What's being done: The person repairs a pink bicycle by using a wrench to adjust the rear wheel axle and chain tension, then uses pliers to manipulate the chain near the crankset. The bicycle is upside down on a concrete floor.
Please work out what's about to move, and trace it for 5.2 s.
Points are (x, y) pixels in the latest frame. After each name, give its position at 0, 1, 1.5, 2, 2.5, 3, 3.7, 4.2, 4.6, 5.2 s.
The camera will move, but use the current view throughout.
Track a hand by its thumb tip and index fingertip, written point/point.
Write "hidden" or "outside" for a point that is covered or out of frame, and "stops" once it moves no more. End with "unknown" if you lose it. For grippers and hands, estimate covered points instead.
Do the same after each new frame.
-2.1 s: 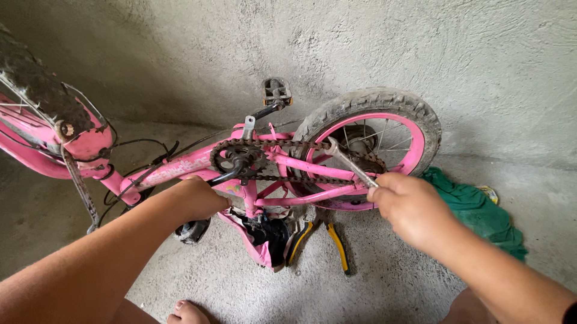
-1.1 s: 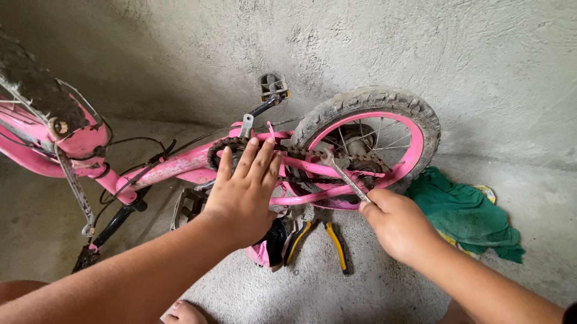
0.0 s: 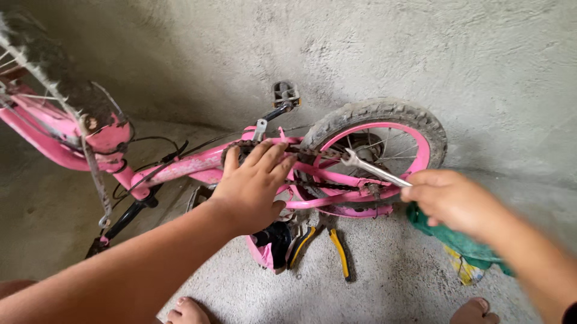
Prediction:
silver open-end wrench: (379, 172) (396, 173) (379, 181) (380, 187) (409, 172) (404, 174) (392, 186) (402, 178) (407, 170) (388, 173)
left hand: (281, 206)/(292, 150) (317, 186)/(307, 136) (318, 186)/(312, 138) (293, 158)/(304, 158) (276, 155)/(285, 152) (288, 159)/(288, 153) (287, 154)/(289, 146) (285, 155)/(289, 146) (265, 152)/(267, 144) (268, 153)/(271, 151)
right hand: (405, 191)/(405, 198) (423, 190)/(428, 204) (397, 212)/(400, 217) (397, 208)/(400, 221) (441, 178)/(446, 197) (426, 192)/(427, 191) (415, 205)/(419, 210) (425, 201)/(423, 207) (429, 192)/(423, 198) (410, 193)/(406, 203)

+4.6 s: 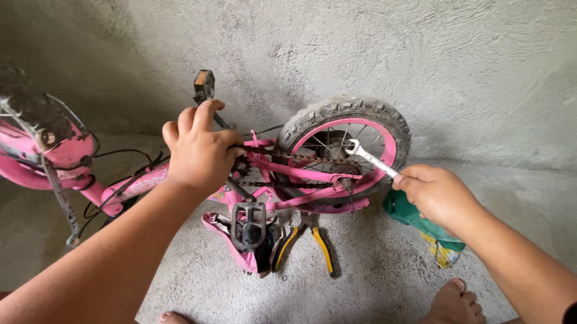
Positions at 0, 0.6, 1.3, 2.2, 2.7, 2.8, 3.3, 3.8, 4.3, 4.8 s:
silver open-end wrench: (378, 163) (360, 167) (373, 163) (372, 155) (342, 167) (335, 175) (342, 166) (341, 171) (351, 154) (367, 151)
left hand: (240, 154)/(241, 146) (243, 155)/(246, 153) (256, 157)/(266, 153) (233, 154)/(237, 145) (200, 148)/(199, 138) (205, 150)/(205, 142) (222, 147)/(205, 134) (220, 147)/(206, 147) (215, 147)/(201, 155) (236, 154)/(231, 150)
right hand: (399, 182)/(395, 188) (381, 185)/(379, 195) (394, 181)/(390, 189) (391, 172)/(387, 179) (363, 186)/(367, 195) (357, 191)/(358, 198) (364, 184)/(362, 194) (361, 188)/(362, 198) (371, 171)/(368, 179) (386, 168)/(382, 176)

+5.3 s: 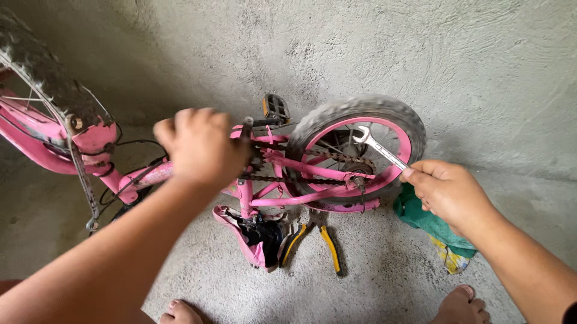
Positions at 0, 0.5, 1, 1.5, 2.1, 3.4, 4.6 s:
silver open-end wrench: (387, 154) (374, 159) (376, 160) (426, 112) (424, 123) (365, 171) (366, 159)
left hand: (243, 146)/(226, 130) (257, 168)/(221, 156) (232, 189)/(204, 184) (231, 158)/(225, 166) (255, 218)/(246, 226) (229, 220)/(216, 225) (220, 178)/(212, 188)
right hand: (408, 173)/(402, 181) (393, 178)/(387, 185) (396, 178)/(391, 185) (433, 124)/(435, 112) (435, 149)/(431, 145) (385, 185)/(385, 178) (394, 174)/(387, 172)

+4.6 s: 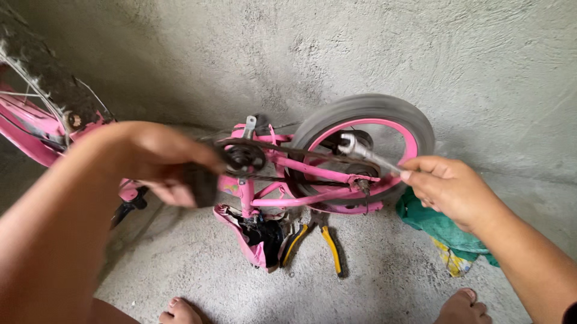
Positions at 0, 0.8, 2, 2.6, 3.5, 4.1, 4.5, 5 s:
silver open-end wrench: (377, 160) (348, 166) (319, 133) (332, 132) (267, 165) (193, 132) (242, 160) (300, 188)
dull metal wrench: hidden hidden hidden (73, 93) (269, 156) (196, 128) (243, 152) (287, 187)
left hand: (228, 178)/(219, 188) (257, 171)/(234, 183) (137, 179)/(128, 181) (93, 127)/(98, 146) (279, 144)/(289, 152) (210, 104)/(215, 108) (246, 135)/(256, 143) (307, 199)/(309, 209)
right hand: (407, 177)/(398, 174) (373, 182)/(364, 176) (341, 151)/(334, 150) (344, 146)/(339, 146) (321, 185)/(309, 166) (352, 178)/(340, 178) (292, 193)/(281, 198) (309, 225)/(300, 222)

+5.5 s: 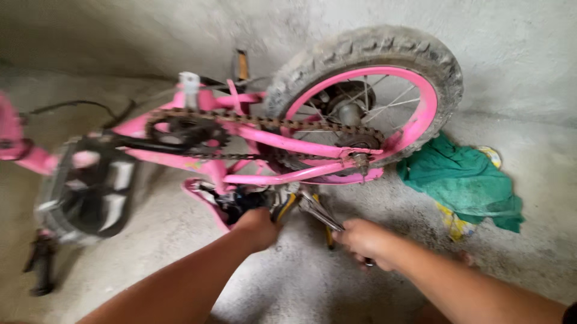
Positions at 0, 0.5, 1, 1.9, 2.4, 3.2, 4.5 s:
silver open-end wrench: (328, 219) (317, 210) (309, 219) (262, 200) (231, 187) (237, 188) (171, 247)
dull metal wrench: (325, 221) (314, 211) (307, 222) (260, 202) (230, 189) (236, 190) (159, 261)
yellow-handled pliers: (305, 205) (284, 198) (261, 247) outside (138, 323) outside outside
left hand: (278, 227)/(267, 225) (258, 211)/(255, 200) (261, 234)/(254, 229) (147, 314)/(152, 301) (159, 292)/(164, 283) (153, 316)/(159, 308) (196, 323)/(197, 302)
right hand: (334, 236)/(338, 242) (313, 220)/(318, 225) (309, 228)/(317, 237) (274, 215)/(279, 222) (226, 200)/(230, 202) (235, 203)/(243, 210) (293, 223)/(289, 230)

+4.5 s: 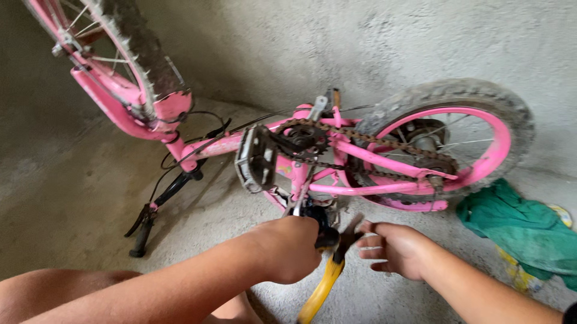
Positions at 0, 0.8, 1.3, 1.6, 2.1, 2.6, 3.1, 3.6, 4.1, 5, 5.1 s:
yellow-handled pliers: (329, 257) (362, 177) (372, 153) (370, 147) (379, 137) (378, 120) (384, 105) (388, 100) (381, 97) (353, 66) (354, 68)
left hand: (311, 254)/(305, 247) (351, 189)/(352, 192) (353, 170)/(348, 183) (353, 147)/(362, 165) (375, 139)/(385, 159) (394, 154)/(410, 162) (408, 101)/(427, 127) (425, 132)/(391, 98) (400, 120)/(399, 94) (371, 58)/(350, 18) (368, 66)/(345, 19)
right hand: (368, 226)/(363, 232) (358, 183)/(332, 195) (408, 167)/(401, 171) (379, 167)/(376, 150) (383, 165)/(373, 159) (417, 90)/(387, 87) (415, 72)/(392, 77) (421, 44)/(395, 66) (395, 47)/(379, 67) outside/(341, 32) (348, 26)/(338, 38)

